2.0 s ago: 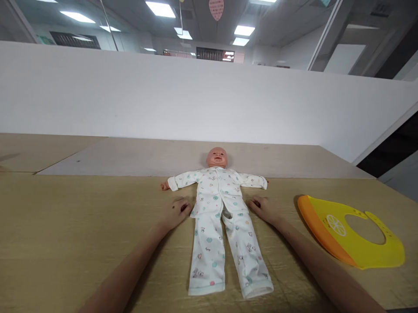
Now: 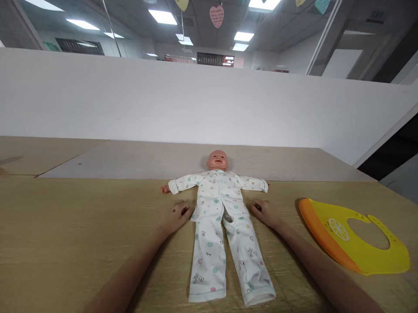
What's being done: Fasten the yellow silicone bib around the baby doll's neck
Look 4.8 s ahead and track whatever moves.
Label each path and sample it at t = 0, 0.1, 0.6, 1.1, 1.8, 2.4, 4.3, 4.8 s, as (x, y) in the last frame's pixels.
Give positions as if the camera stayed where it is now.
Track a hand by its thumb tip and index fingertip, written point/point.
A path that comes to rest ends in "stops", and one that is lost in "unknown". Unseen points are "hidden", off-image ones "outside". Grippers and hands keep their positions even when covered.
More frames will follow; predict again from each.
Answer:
yellow silicone bib with orange pocket: (344, 234) (344, 234) (344, 234) (344, 234) (344, 234) (344, 234) (345, 235) (326, 220)
left hand: (189, 208)/(186, 215) (189, 208)/(186, 215) (191, 209)/(198, 195) (195, 215)/(204, 197) (184, 207)/(190, 202) (185, 208)/(190, 205) stops
right hand: (250, 205)/(255, 212) (250, 205)/(255, 211) (248, 207)/(237, 195) (241, 214)/(235, 195) (253, 204)/(248, 201) (253, 204)/(249, 201) (406, 264)/(407, 254) unknown

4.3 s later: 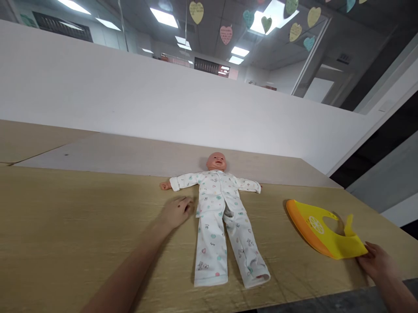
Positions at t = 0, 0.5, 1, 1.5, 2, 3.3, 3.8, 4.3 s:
yellow silicone bib with orange pocket: (321, 230) (309, 215) (291, 196) (262, 164) (230, 165) (219, 176) (218, 179) (219, 180)
left hand: (189, 205)/(193, 204) (189, 205)/(193, 203) (189, 204)/(192, 206) (191, 180)/(194, 183) (186, 151)/(209, 159) (201, 172)/(204, 166) unknown

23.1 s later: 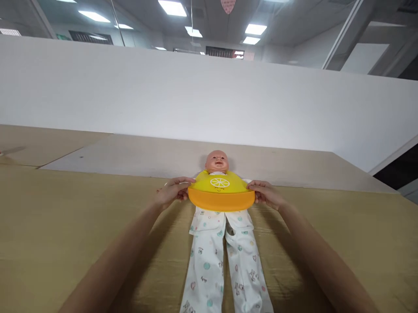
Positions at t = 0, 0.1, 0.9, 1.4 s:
left hand: (193, 184)/(195, 183) (192, 186)/(193, 186) (156, 198)/(160, 186) (158, 199)/(161, 188)
right hand: (248, 187)/(248, 189) (250, 190)/(250, 191) (271, 198)/(270, 184) (272, 198)/(272, 193)

